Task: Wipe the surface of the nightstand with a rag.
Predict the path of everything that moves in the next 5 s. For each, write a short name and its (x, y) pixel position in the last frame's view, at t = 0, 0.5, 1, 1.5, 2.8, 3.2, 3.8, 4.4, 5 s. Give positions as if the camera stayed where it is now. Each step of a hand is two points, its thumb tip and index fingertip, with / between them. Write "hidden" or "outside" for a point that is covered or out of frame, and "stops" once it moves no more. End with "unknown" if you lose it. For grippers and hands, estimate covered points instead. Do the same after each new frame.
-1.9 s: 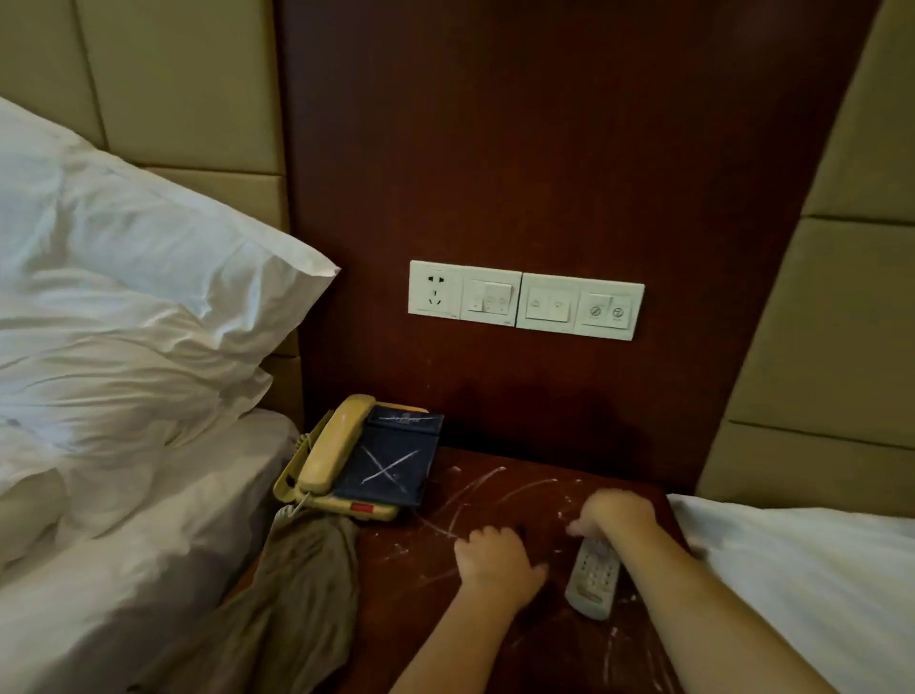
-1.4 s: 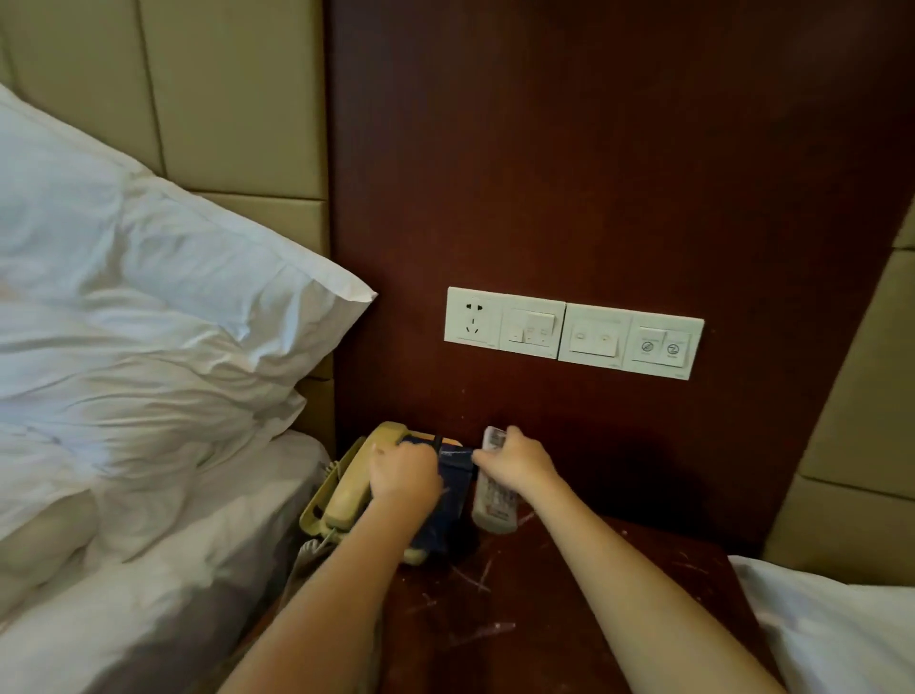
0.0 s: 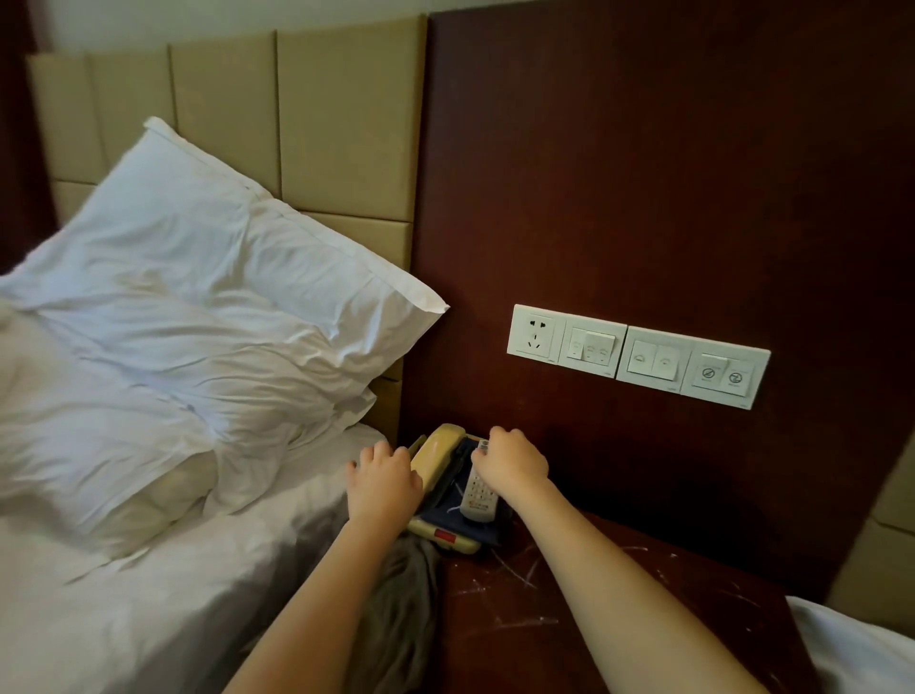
brown cleaning rag: (393, 618) (354, 616) outside outside outside stops
left hand: (412, 463)/(405, 457) (432, 619)/(408, 576) outside/(430, 682) outside outside stops
right hand: (477, 443)/(491, 441) (467, 577)/(480, 568) outside outside outside outside outside outside outside

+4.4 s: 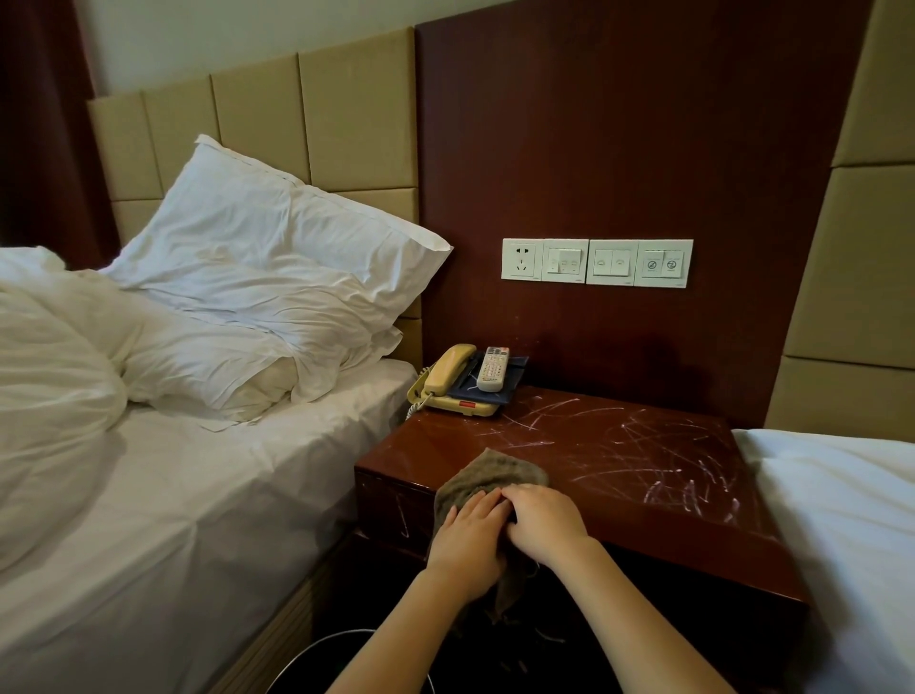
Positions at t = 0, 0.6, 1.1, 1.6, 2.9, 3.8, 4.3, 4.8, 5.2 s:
brown cleaning rag: (490, 511) (490, 511) (489, 510) (492, 507) (425, 465) (420, 470) (390, 465) (416, 483) (434, 494)
left hand: (503, 541)/(513, 486) (502, 542)/(513, 486) (503, 543)/(513, 486) (501, 540)/(513, 486) (430, 498)/(435, 450) (427, 498)/(426, 448) (384, 486)/(392, 437) (447, 504)/(463, 453) (485, 543)/(476, 497)
right hand: (508, 506)/(498, 482) (514, 503)/(499, 484) (513, 503)/(499, 482) (512, 504)/(498, 483) (431, 487)/(434, 460) (439, 497)/(444, 456) (442, 498)/(465, 454) (461, 457)/(468, 450) (473, 449)/(475, 451)

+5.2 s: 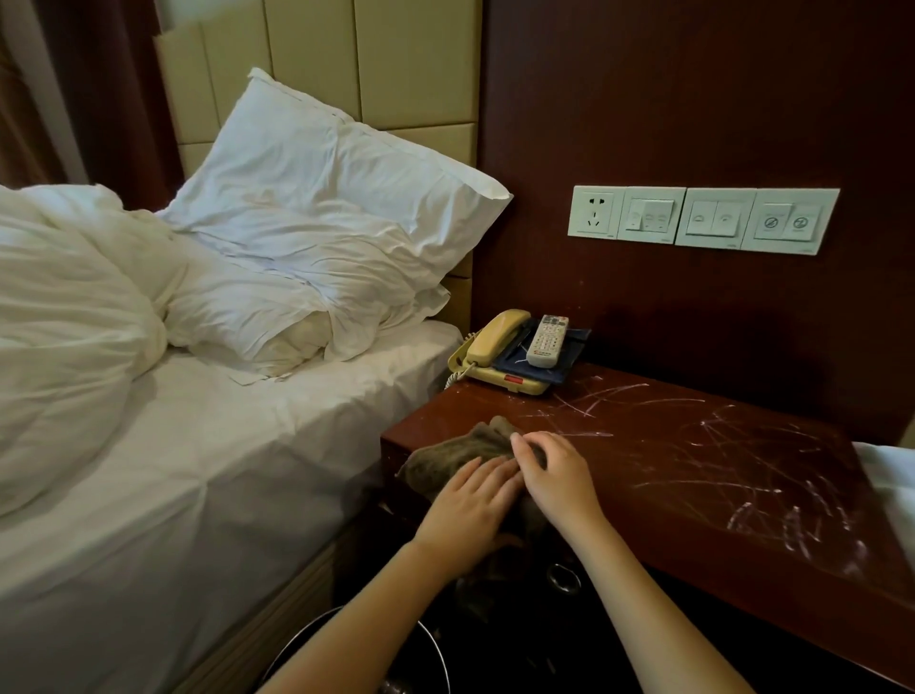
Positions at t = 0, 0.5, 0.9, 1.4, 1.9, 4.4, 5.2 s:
brown cleaning rag: (465, 479) (411, 438) (454, 467) (418, 450) (445, 492) (419, 494) (491, 558)
left hand: (519, 544)/(513, 488) (403, 452)/(417, 404) (508, 504)/(523, 447) (434, 458)/(416, 421) (502, 479)/(438, 493) (439, 436)/(403, 481) (531, 490)/(507, 519)
right hand: (513, 436)/(517, 436) (503, 440)/(510, 447) (508, 435)/(511, 442) (517, 428)/(514, 447) (510, 430)/(515, 439) (518, 437)/(515, 453) (512, 440)/(512, 457)

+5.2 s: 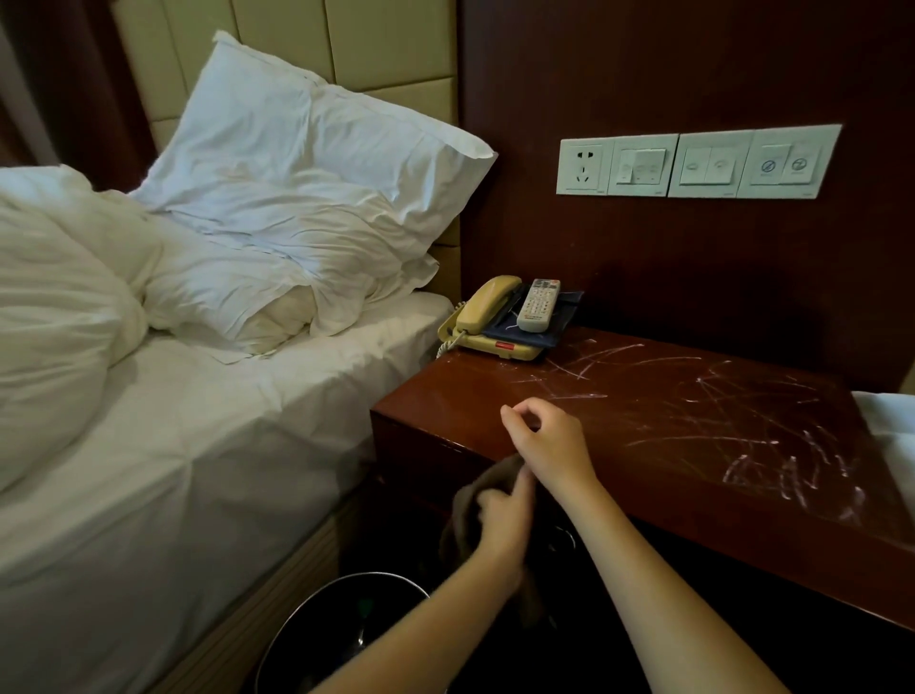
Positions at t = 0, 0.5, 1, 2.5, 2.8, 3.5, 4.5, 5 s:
brown cleaning rag: (486, 522) (408, 451) (442, 449) hidden (557, 458) (706, 536) (622, 479) (785, 592)
left hand: (524, 454)/(502, 485) (436, 402)/(367, 417) (525, 448)/(470, 406) unknown
right hand: (502, 404)/(503, 421) (506, 400)/(504, 420) (506, 400)/(504, 416) (686, 382)/(677, 392) (703, 410)/(691, 439) (734, 409)/(726, 434) (588, 547)/(580, 445) (813, 668)/(749, 528)

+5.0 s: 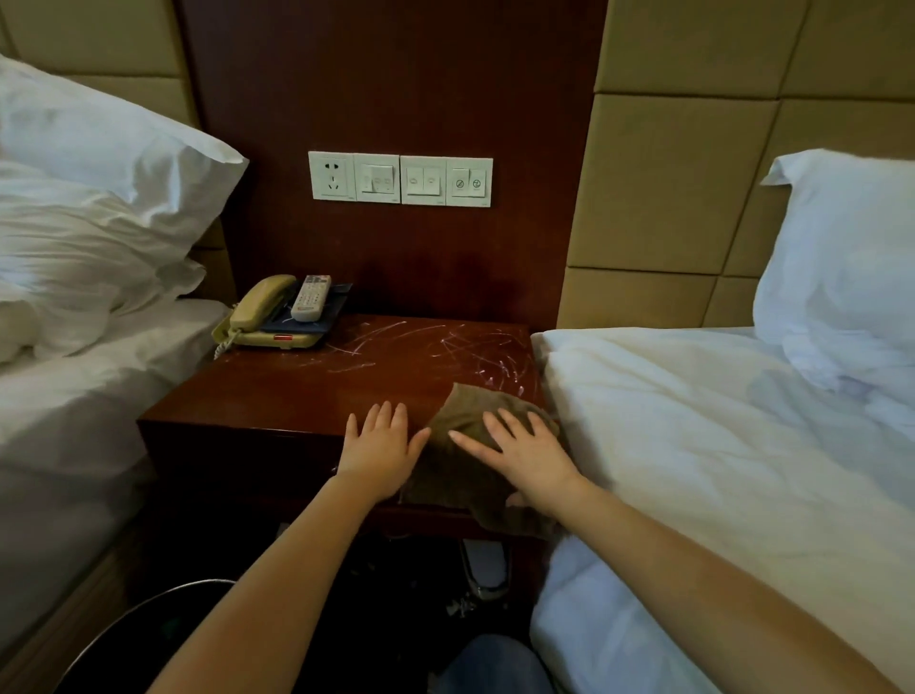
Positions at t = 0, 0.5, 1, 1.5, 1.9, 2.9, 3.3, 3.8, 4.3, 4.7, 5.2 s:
brown cleaning rag: (479, 455) (397, 434) (464, 450) (441, 434) (347, 431) (425, 464) (330, 488) (189, 521) (176, 495) (224, 507) (230, 508)
left hand: (427, 426)/(402, 401) (364, 466)/(352, 399) (349, 455)/(332, 397) (324, 415)/(307, 390) (257, 434)/(243, 421) (413, 435)/(415, 420) (328, 460)/(319, 460) (175, 520)/(158, 530) (175, 498)/(162, 501) (252, 495)/(224, 490) (263, 492)/(231, 491)
right hand: (501, 496)/(452, 421) (380, 475)/(369, 402) (482, 486)/(460, 405) (429, 467)/(410, 399) (325, 448)/(305, 399) (421, 431)/(405, 425) (384, 436)/(383, 390) (314, 444)/(308, 409) (256, 444)/(251, 409) (246, 442)/(249, 410) (242, 433)/(250, 413)

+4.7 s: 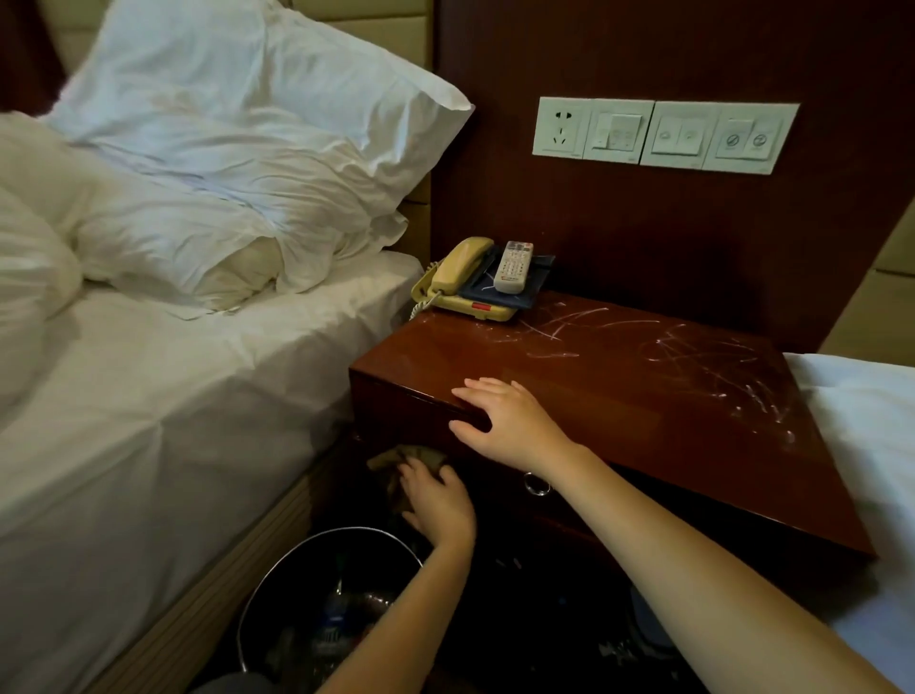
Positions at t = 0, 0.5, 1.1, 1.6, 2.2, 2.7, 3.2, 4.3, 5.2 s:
brown cleaning rag: (407, 472) (413, 474) (458, 498) (626, 583) (580, 554) (614, 567) (507, 523) (502, 464) (587, 548)
left hand: (435, 469)/(408, 454) (446, 469)/(414, 457) (496, 512)/(473, 482) (680, 605)/(652, 557) (617, 577)/(600, 524) (644, 602)/(634, 540) (536, 549)/(531, 497) (502, 460)/(502, 442) (637, 648)/(618, 587)
right hand: (448, 420)/(449, 382) (446, 410)/(450, 386) (460, 408)/(458, 392) (619, 411)/(617, 416) (670, 423)/(670, 433) (677, 446)/(677, 453) (652, 452)/(648, 445) (665, 451)/(651, 456) (666, 454)/(647, 448)

